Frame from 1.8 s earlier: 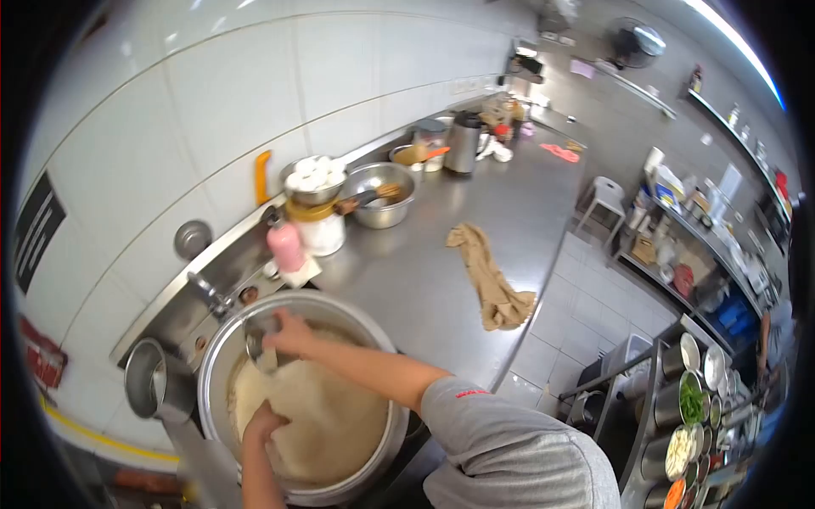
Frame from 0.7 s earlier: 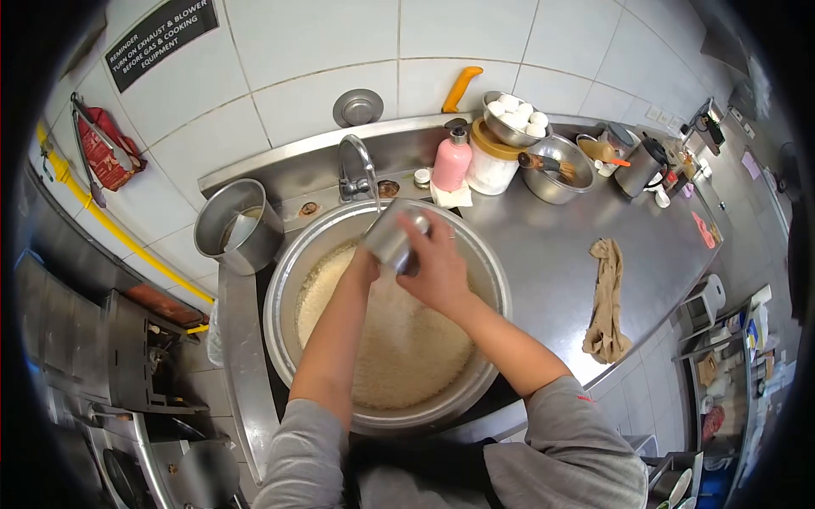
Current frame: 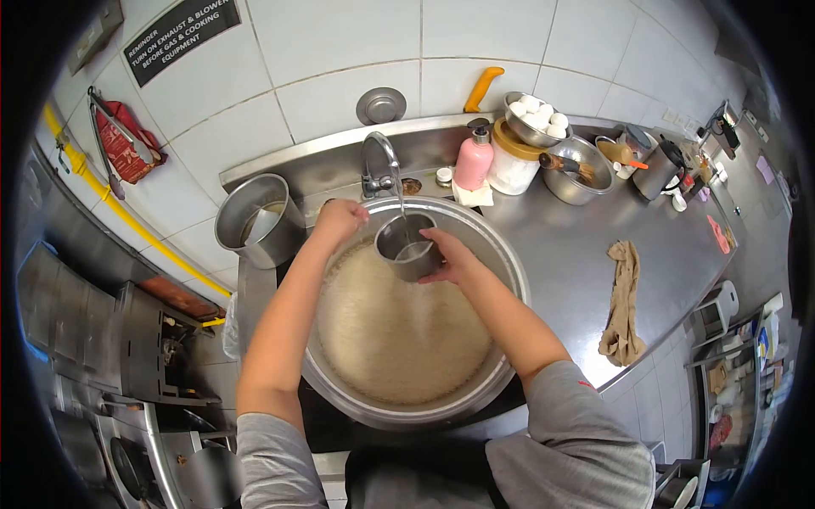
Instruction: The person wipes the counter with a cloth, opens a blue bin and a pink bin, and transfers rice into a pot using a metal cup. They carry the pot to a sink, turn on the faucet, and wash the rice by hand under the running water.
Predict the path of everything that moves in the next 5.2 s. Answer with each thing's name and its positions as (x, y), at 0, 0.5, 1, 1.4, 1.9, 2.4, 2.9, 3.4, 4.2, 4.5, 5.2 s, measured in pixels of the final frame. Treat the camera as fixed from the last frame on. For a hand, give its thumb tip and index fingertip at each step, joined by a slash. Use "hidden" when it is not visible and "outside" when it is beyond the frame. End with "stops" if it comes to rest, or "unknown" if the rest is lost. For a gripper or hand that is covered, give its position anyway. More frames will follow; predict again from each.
small steel cup: (410, 247) (425, 239) (444, 225) (533, 244) (618, 308) (599, 297) (539, 392) (585, 290) (573, 331) stops
tan cloth: (623, 304) (623, 304) (623, 304) (623, 304) (623, 304) (630, 289) (599, 326) (563, 363) (551, 287) stops
left hand: (365, 219)/(365, 217) (381, 249)/(384, 243) (415, 208)/(420, 211) (412, 207)/(412, 209) (406, 211)/(409, 213) (398, 227)/(406, 220) (402, 222)/(404, 218) (400, 216)/(401, 213) (406, 220)/(404, 205) (335, 280)/(337, 251) (302, 330)/(278, 313)
right hand: (425, 228)/(424, 234) (428, 235)/(442, 223) (452, 265)/(463, 208) (559, 252)/(545, 245) (640, 317)/(629, 313) (612, 314)/(610, 311) (570, 390)/(568, 381) (591, 303)/(586, 303) (596, 317)/(603, 312) (458, 368)/(444, 351) (364, 292)/(369, 266)

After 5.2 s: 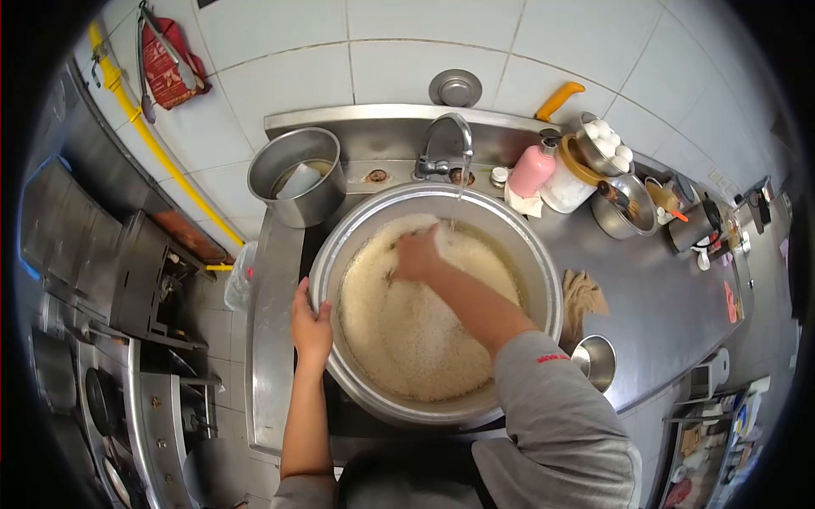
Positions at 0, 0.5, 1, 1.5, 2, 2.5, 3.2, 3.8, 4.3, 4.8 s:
left hand: (325, 303)/(303, 280) (325, 302)/(302, 281) (396, 261)/(399, 240) (388, 278)/(375, 270) (420, 262)/(443, 272) (411, 253)/(436, 251) (427, 260)/(434, 250) (423, 233)/(413, 220) (414, 360)/(415, 355) (439, 341)/(437, 335)
right hand: (396, 275)/(406, 249) (462, 311)/(472, 296) (421, 380)/(410, 366) (426, 273)/(430, 254) (422, 277)/(424, 268) (436, 254)/(439, 248) (413, 262)/(423, 254) (411, 295)/(425, 282) (456, 289)/(457, 285) (436, 260)/(451, 243)

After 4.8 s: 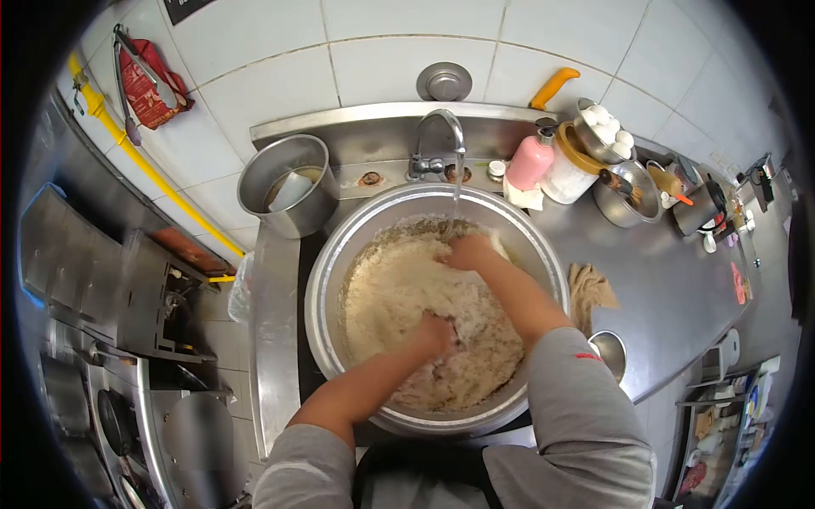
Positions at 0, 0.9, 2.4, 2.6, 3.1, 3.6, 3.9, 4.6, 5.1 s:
left hand: (444, 345)/(442, 338) (373, 346)/(369, 345) (391, 256)/(392, 261) (401, 259)/(409, 260) (394, 264)/(420, 245) (408, 246)/(417, 249) (402, 236)/(408, 232) (433, 356)/(438, 355) (393, 275)/(397, 269)
right hand: (436, 262)/(451, 243) (419, 335)/(417, 329) (468, 270)/(480, 259) (414, 267)/(418, 256) (410, 265)/(417, 243) (428, 254)/(433, 246) (439, 248)/(444, 243) (449, 308)/(451, 304) (508, 342)/(504, 341)

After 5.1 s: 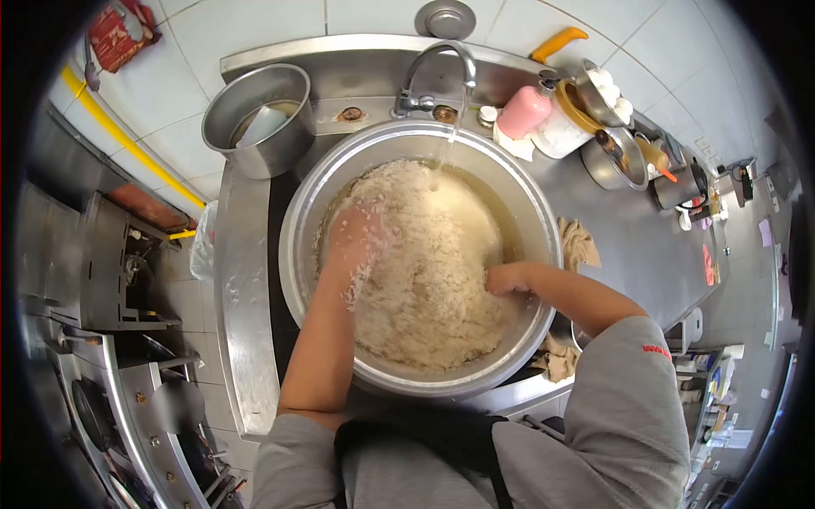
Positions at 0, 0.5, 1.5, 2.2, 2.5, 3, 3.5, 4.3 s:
left hand: (379, 218)/(382, 211) (371, 219)/(367, 196) (399, 236)/(405, 217) (375, 215)/(389, 221) (398, 211)/(418, 210) (385, 202)/(383, 195) (445, 233)/(441, 210) (386, 225)/(382, 209)
right hand: (492, 294)/(487, 292) (373, 300)/(375, 301) (392, 254)/(396, 221) (431, 223)/(438, 219) (395, 227)/(397, 207) (445, 219)/(446, 214) (396, 233)/(408, 215) (431, 214)/(433, 212)

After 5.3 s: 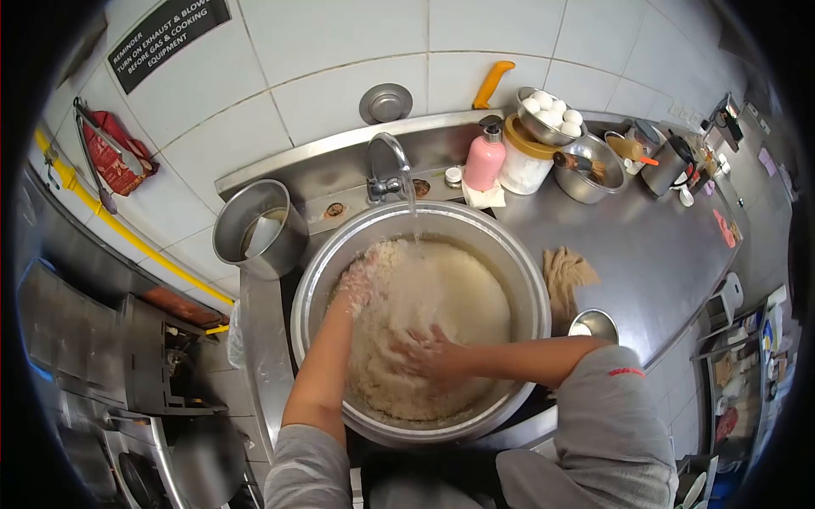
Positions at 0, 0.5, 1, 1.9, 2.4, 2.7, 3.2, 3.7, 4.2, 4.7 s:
left hand: (379, 282)/(372, 262) (449, 381)/(456, 367) (380, 304)/(377, 296) (459, 388)/(474, 367) (395, 297)/(402, 257) (350, 358)/(353, 344) (460, 383)/(466, 389) (406, 305)/(431, 306) (377, 287)/(387, 274) (394, 290)/(393, 280)
right hand: (423, 387)/(398, 355) (397, 326)/(386, 312) (407, 357)/(402, 332) (431, 272)/(428, 263) (440, 384)/(442, 370) (418, 415)/(389, 404) (397, 278)/(401, 264) (411, 328)/(409, 303) (417, 281)/(417, 263) (388, 310)/(398, 288)

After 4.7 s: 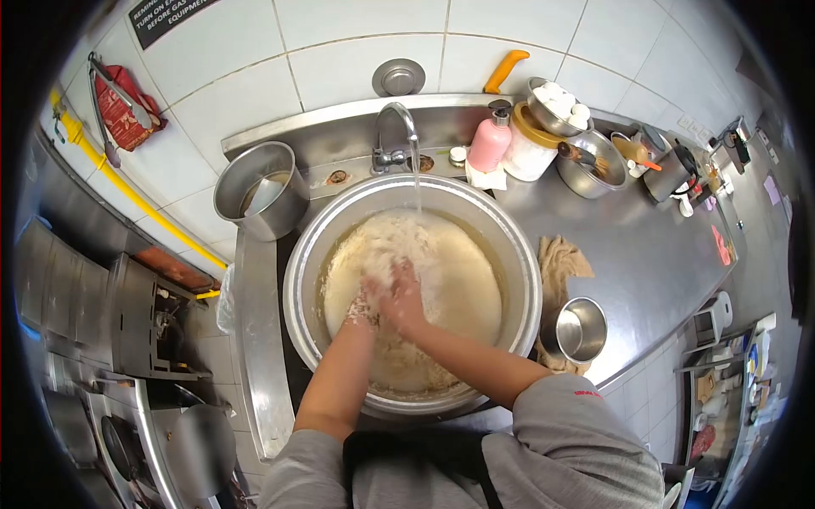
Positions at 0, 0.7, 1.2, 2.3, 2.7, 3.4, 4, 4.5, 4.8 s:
left hand: (389, 258)/(390, 250) (354, 248)/(361, 252) (364, 255)/(385, 238) (407, 312)/(408, 299) (375, 268)/(353, 239) (349, 276)/(344, 248) (400, 320)/(401, 311) (390, 272)/(401, 256) (343, 247)/(360, 244)
right hand: (383, 277)/(394, 257) (444, 246)/(457, 242) (378, 261)/(384, 238) (414, 286)/(407, 288) (449, 251)/(450, 247) (380, 321)/(378, 318) (433, 280)/(430, 281) (389, 276)/(380, 251) (451, 252)/(462, 240)

